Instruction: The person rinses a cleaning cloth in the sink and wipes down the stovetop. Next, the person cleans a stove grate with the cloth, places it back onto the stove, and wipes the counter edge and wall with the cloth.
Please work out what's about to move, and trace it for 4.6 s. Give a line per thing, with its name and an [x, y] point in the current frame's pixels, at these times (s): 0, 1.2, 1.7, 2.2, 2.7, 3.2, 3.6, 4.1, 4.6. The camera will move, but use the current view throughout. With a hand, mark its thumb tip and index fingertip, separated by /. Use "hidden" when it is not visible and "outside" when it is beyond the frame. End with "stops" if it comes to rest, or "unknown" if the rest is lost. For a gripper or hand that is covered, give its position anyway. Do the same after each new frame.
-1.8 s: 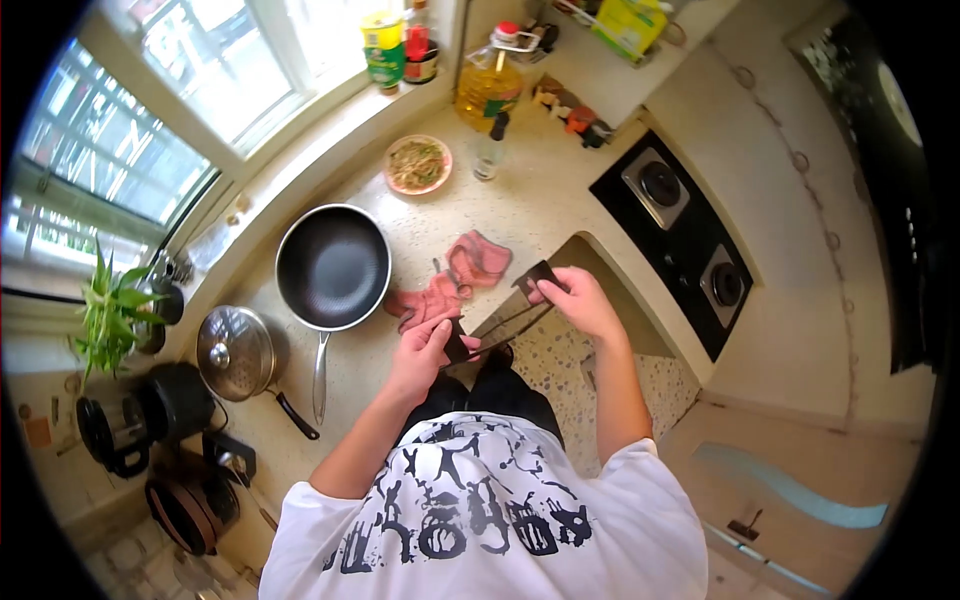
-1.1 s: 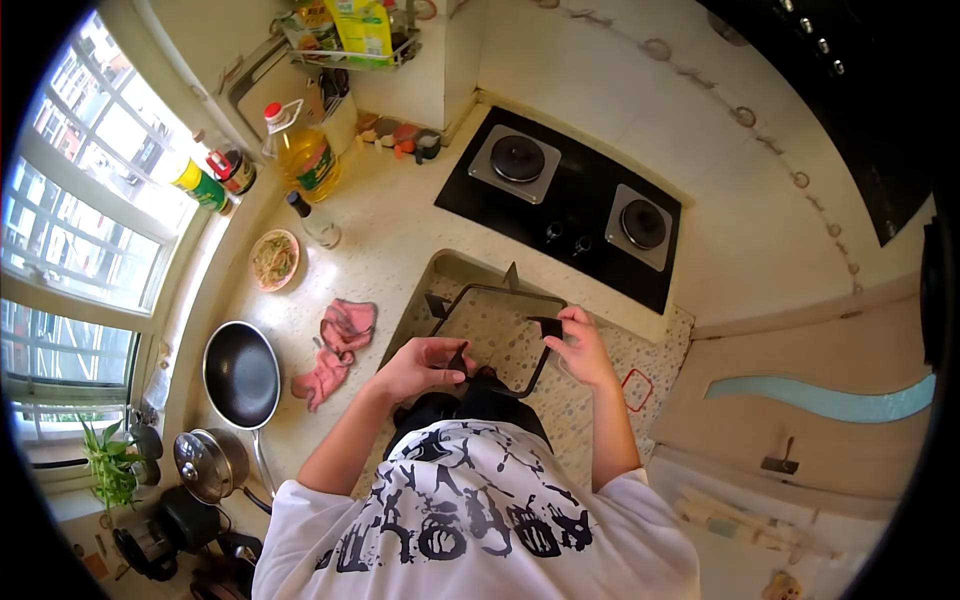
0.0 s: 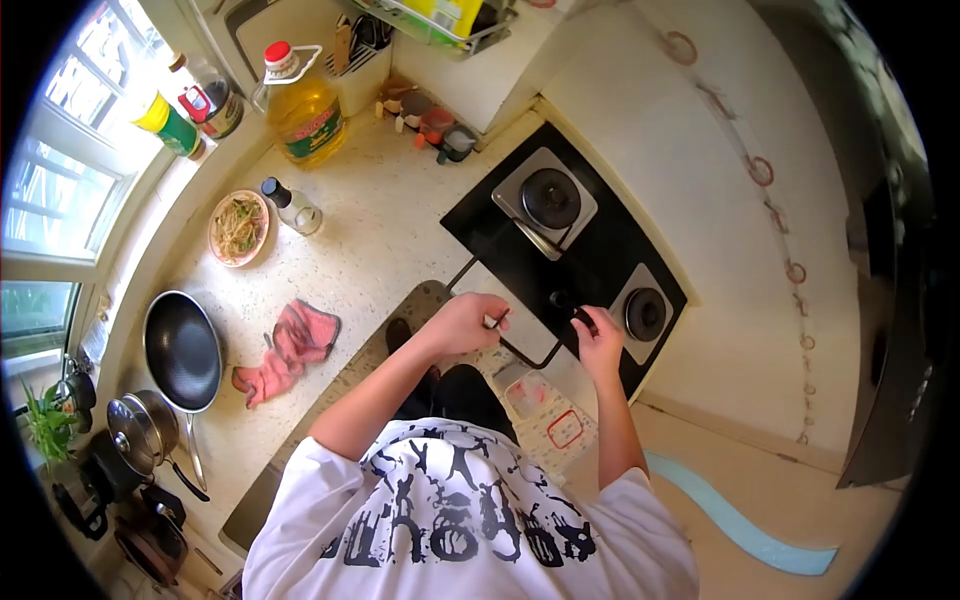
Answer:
black square stove grate: [525, 297] [545, 200] [545, 200] [546, 201] [545, 199] [538, 203] [538, 203] [538, 203] hidden
pink cloth with gray trim: [306, 331] [306, 331] [306, 331] [306, 331] [306, 331] [306, 331] [306, 331] [296, 333] [276, 428]
left hand: [495, 332]/[505, 314] [540, 217]/[545, 207] [541, 219]/[547, 206] [535, 225]/[541, 210] [533, 226]/[536, 212] [461, 252]/[456, 235] [288, 358]/[274, 348] [287, 393]/[266, 381] [291, 445]/[250, 427]
right hand: [575, 321]/[583, 309] [588, 224]/[594, 220] [587, 227]/[593, 223] [585, 230]/[590, 227] [582, 230]/[587, 227] [568, 246]/[585, 227] [381, 320]/[373, 305] [288, 345]/[289, 332] [236, 430]/[234, 435]

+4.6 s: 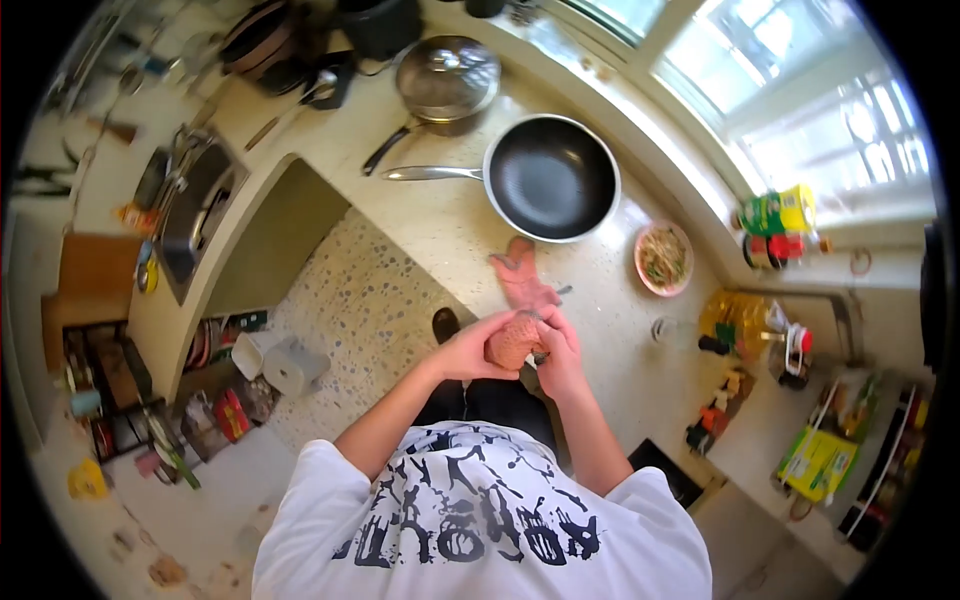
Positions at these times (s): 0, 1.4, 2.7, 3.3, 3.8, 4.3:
black square stove grate: hidden [220, 222] [220, 222] [221, 228] [198, 228] [171, 221]
pink cloth with gray trim: [514, 340] [200, 243] [199, 201] [213, 207] [210, 206] [177, 200]
left hand: [514, 378]/[521, 316] [175, 249]/[176, 242] [192, 247]/[189, 238] [204, 246]/[204, 244] [187, 230]/[189, 232] [154, 212]/[161, 217]
right hand: [541, 323]/[529, 314] [192, 233]/[183, 233] [179, 197]/[188, 185] [189, 193]/[208, 192] [195, 189]/[199, 187] [161, 208]/[158, 207]

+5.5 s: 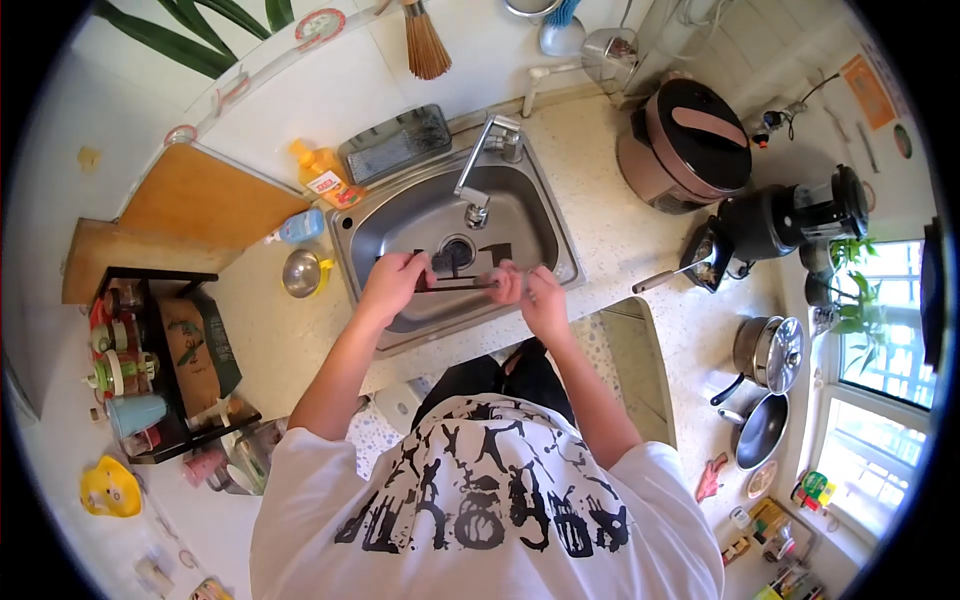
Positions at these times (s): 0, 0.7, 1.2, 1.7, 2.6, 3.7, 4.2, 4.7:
pink cloth with gray trim: [509, 282] [567, 247] [510, 265] [544, 258] [516, 289] [529, 267] [591, 264] [534, 268]
left hand: [423, 252]/[431, 276] [400, 259]/[415, 267] [416, 272]/[424, 277] [390, 268]/[408, 275] [429, 260]/[427, 247] [420, 248]/[433, 269] [392, 265]/[411, 283] [414, 278]/[428, 293]
right hand: [524, 295]/[519, 287] [563, 273]/[558, 252] [502, 253]/[495, 245] [575, 266]/[556, 253] [497, 284]/[497, 291] [513, 276]/[514, 264] [627, 247]/[611, 228] [527, 250]/[522, 248]

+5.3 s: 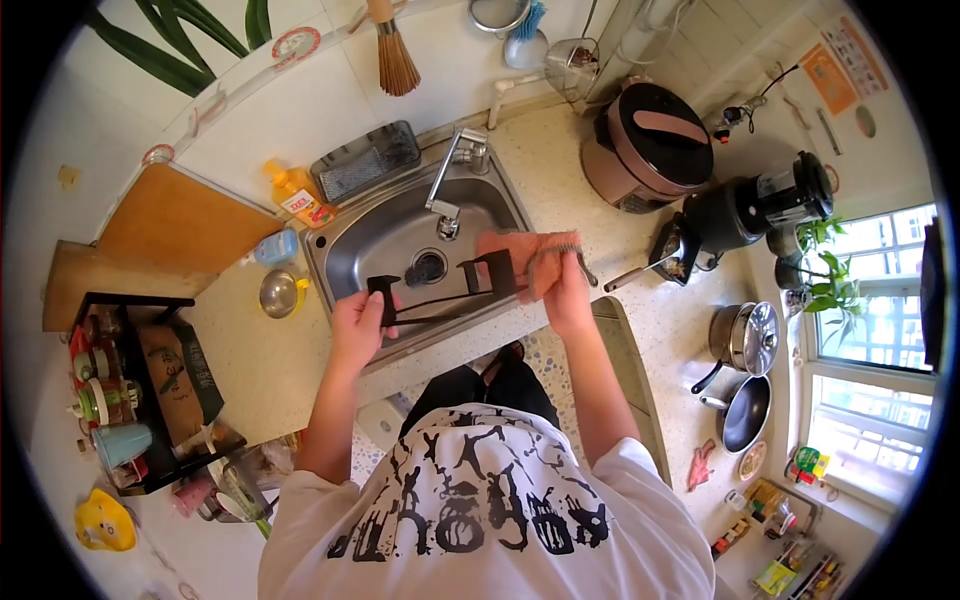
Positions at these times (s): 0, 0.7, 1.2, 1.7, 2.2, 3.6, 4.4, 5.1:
black square stove grate: [442, 292] [448, 287] [453, 287] [457, 288] [451, 303] [465, 296] [478, 302] [456, 281]
pink cloth with gray trim: [533, 258] [496, 308] [482, 307] [506, 288] [561, 281] [540, 278] [506, 241] [533, 259]
left hand: [378, 290]/[396, 303] [374, 264]/[374, 244] [471, 272]/[453, 277] [416, 269]/[426, 262] [386, 283]/[403, 273] [381, 279]/[406, 272] [401, 290]/[427, 284] [368, 285]/[394, 276]
right hand: [561, 249]/[539, 244] [493, 307]/[500, 307] [485, 310]/[488, 310] [511, 306]/[497, 288] [542, 274]/[526, 251] [559, 260]/[551, 251] [514, 255]/[533, 239] [542, 285]/[544, 268]

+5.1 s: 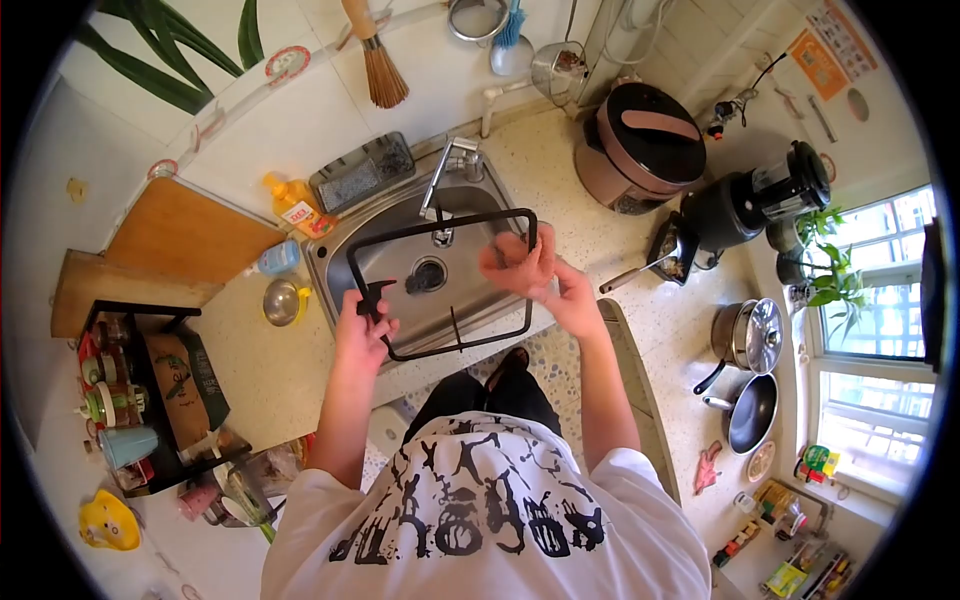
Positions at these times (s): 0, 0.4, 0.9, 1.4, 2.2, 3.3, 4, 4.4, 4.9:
black square stove grate: [446, 285] [449, 282] [443, 270] [450, 257] [439, 234] [457, 217] [439, 254] [473, 309] [563, 340]
pink cloth with gray trim: [519, 261] [550, 263] [534, 261] [561, 241] [531, 276] [454, 317] [538, 304] [526, 298] [526, 298]
left hand: [361, 290]/[386, 281] [364, 287]/[391, 280] [364, 279]/[391, 271] [376, 283]/[403, 273] [365, 272]/[390, 258] [387, 263]/[408, 251] [352, 285]/[377, 266] [370, 279]/[402, 272] [484, 307]/[500, 299]
right hand: [529, 286]/[530, 270] [589, 261]/[577, 232] [550, 280]/[540, 263] [587, 230]/[574, 216] [562, 261]/[542, 238] [458, 337]/[449, 317] [526, 304]/[522, 288] [567, 278]/[541, 287] [629, 391]/[634, 382]

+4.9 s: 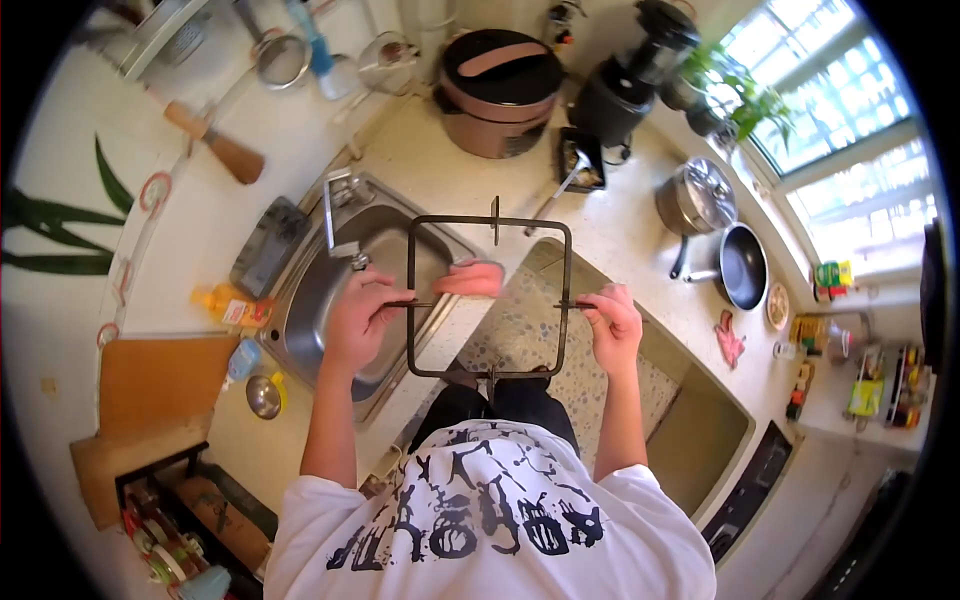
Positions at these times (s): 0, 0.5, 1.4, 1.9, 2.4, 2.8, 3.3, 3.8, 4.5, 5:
black square stove grate: [489, 298] [707, 401] [764, 509] [750, 539] [731, 566] [720, 561] stops
left hand: [402, 307]/[410, 293] [657, 371]/[666, 364] [775, 473]/[779, 474] [771, 515]/[773, 514] [748, 537]/[750, 536] [737, 533]/[740, 530] stops
right hand: [586, 311]/[584, 301] [722, 430]/[727, 426] [732, 543]/[736, 543] [711, 567]/[711, 566] [711, 584]/[710, 584] [702, 576]/[704, 575] [699, 572]/[702, 570] [698, 570]/[701, 569] [701, 570]/[700, 569] [696, 574]/[695, 576]

